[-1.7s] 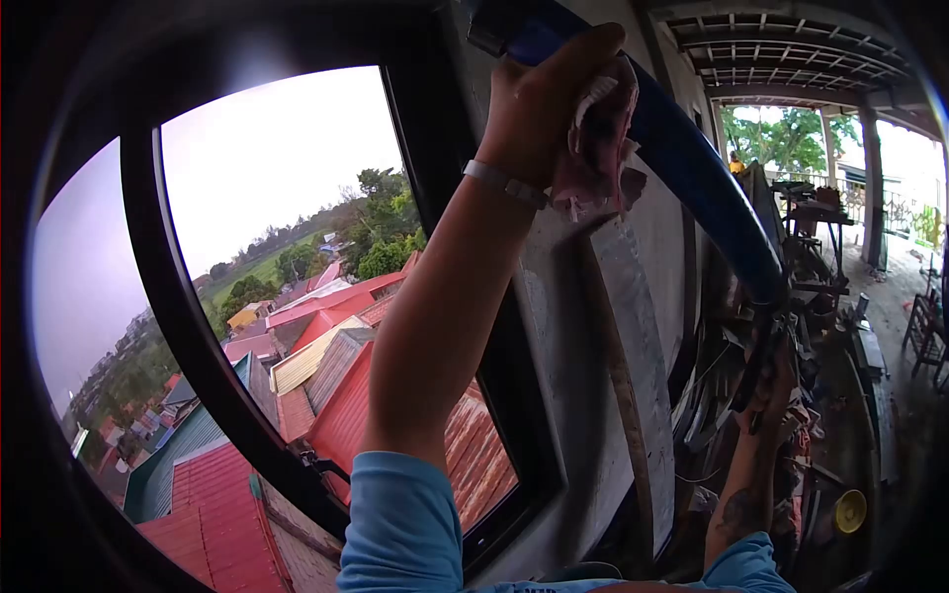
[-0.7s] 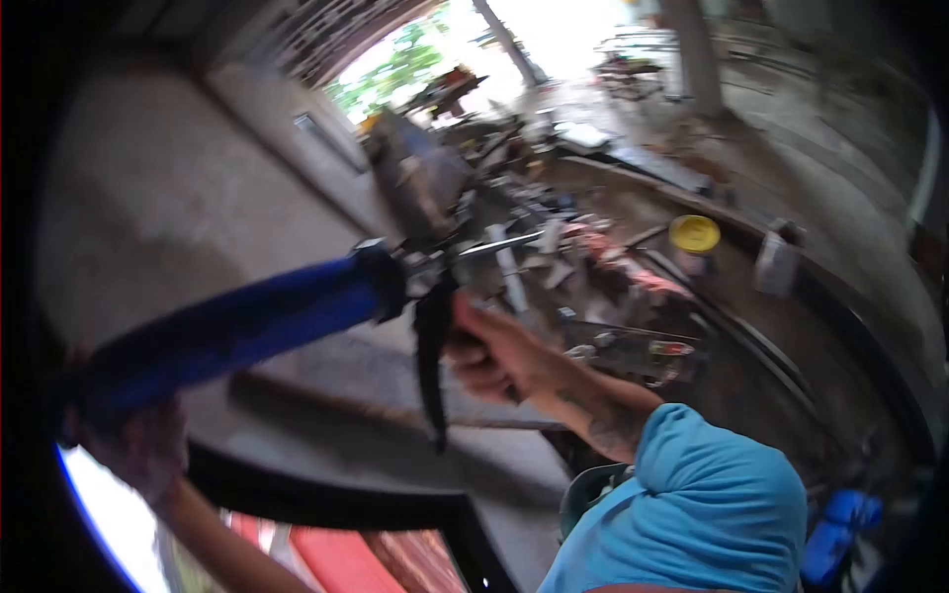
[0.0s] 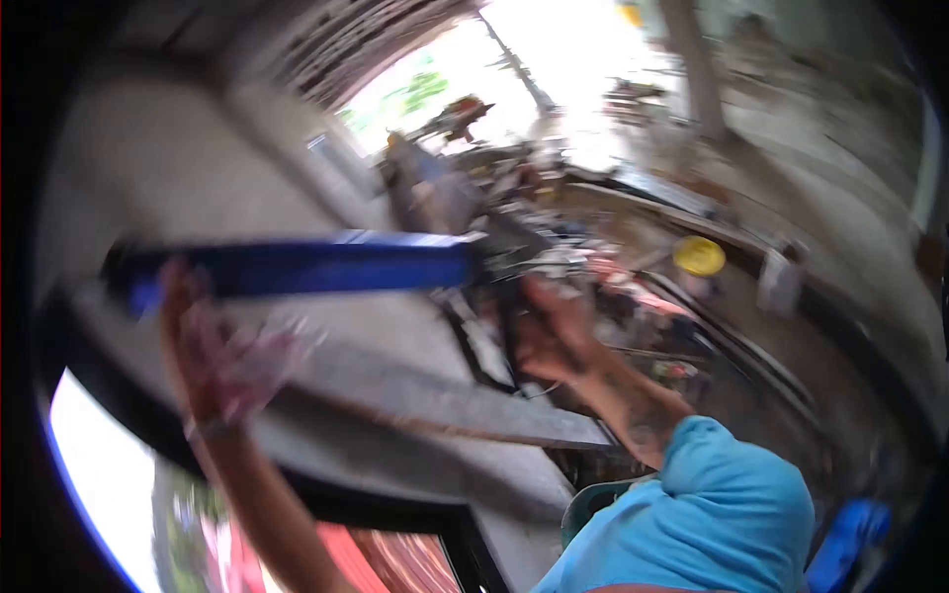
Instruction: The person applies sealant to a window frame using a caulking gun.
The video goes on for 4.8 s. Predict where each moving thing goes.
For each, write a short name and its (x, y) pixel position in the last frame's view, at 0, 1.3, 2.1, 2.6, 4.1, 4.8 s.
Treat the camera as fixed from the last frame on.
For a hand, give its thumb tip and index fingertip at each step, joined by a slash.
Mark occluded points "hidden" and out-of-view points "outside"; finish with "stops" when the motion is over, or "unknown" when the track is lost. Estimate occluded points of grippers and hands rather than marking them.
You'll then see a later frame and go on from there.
blue caulking gun: (341, 267) (174, 228) (128, 243) (126, 236) (127, 226) (111, 242)
pink rag: (249, 359) (140, 285) (124, 293) (121, 295) (120, 292) (110, 308)
left hand: (190, 312)/(177, 273) (95, 245)/(106, 243) (76, 251)/(89, 244) (75, 254)/(85, 251) (69, 260)/(78, 255) (61, 271)/(71, 263)
right hand: (535, 279)/(498, 296) (272, 194)/(229, 215) (208, 202)/(166, 247) (206, 180)/(163, 210) (211, 182)/(162, 218) (189, 193)/(141, 241)

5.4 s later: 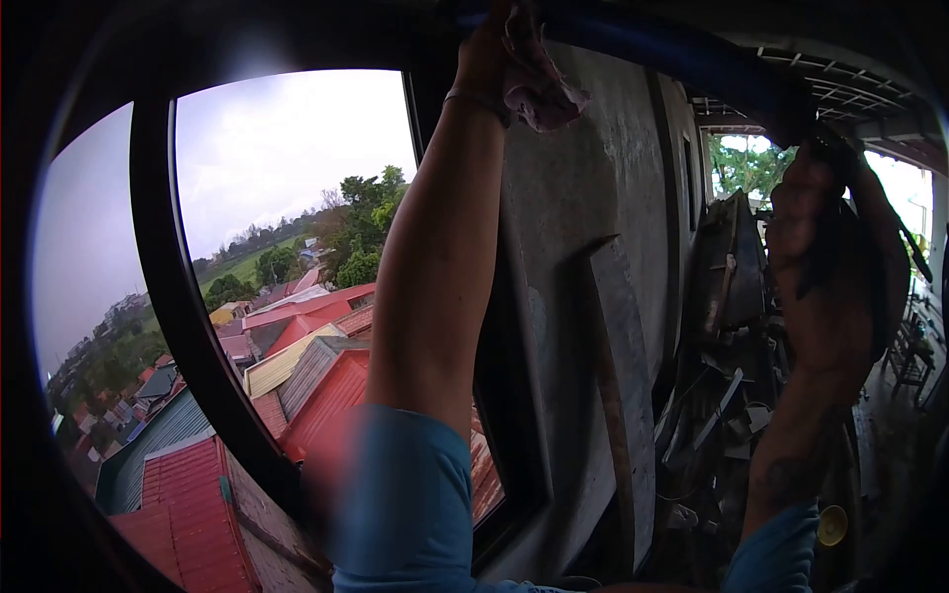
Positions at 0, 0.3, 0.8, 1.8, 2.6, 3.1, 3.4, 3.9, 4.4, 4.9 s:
blue caulking gun: (679, 47) (677, 38) (667, 24) outside outside outside outside hidden hidden hidden
pink rag: (540, 82) (532, 78) (515, 72) (468, 62) (394, 49) (350, 48) (344, 48) (312, 46) (245, 53) (213, 77)
left hand: outside/(524, 2) outside outside outside outside outside outside outside outside (185, 16)/outside
right hand: (862, 177)/(817, 141) (874, 179)/(828, 142) (889, 181)/(846, 143) unknown

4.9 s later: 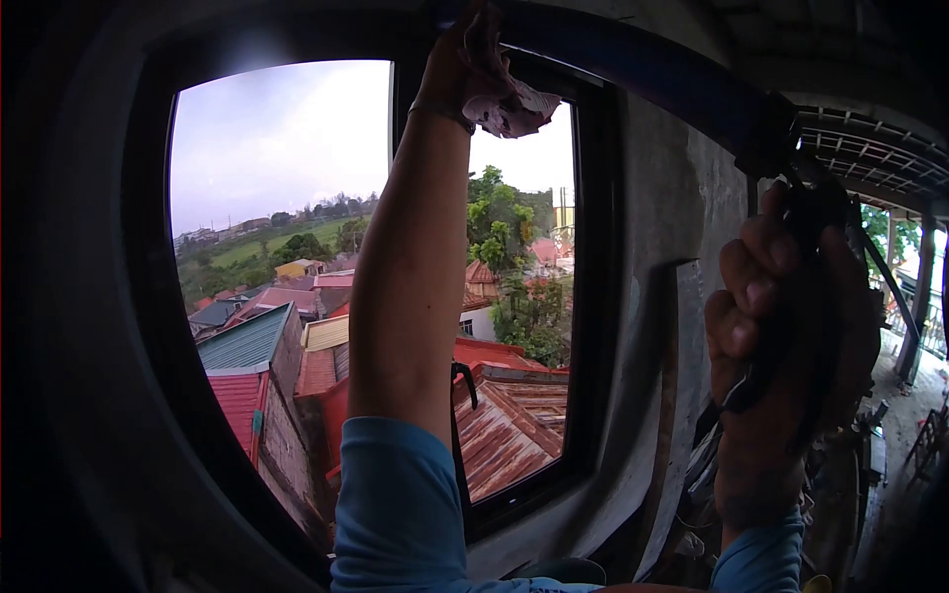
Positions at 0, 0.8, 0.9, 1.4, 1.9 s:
blue caulking gun: (649, 67) (623, 51) (610, 44) (530, 27) (477, 147)
pink rag: (503, 89) (449, 79) (435, 78) (369, 74) (274, 236)
left hand: (490, 41)/(479, 16) (439, 38)/(429, 11) (426, 27)/outside (314, 3)/(335, 5) (186, 108)/(217, 123)
right hand: (833, 232)/(763, 182) (832, 229)/(753, 177) (829, 226)/(744, 169) (770, 174)/(669, 115) (684, 260)/(651, 262)

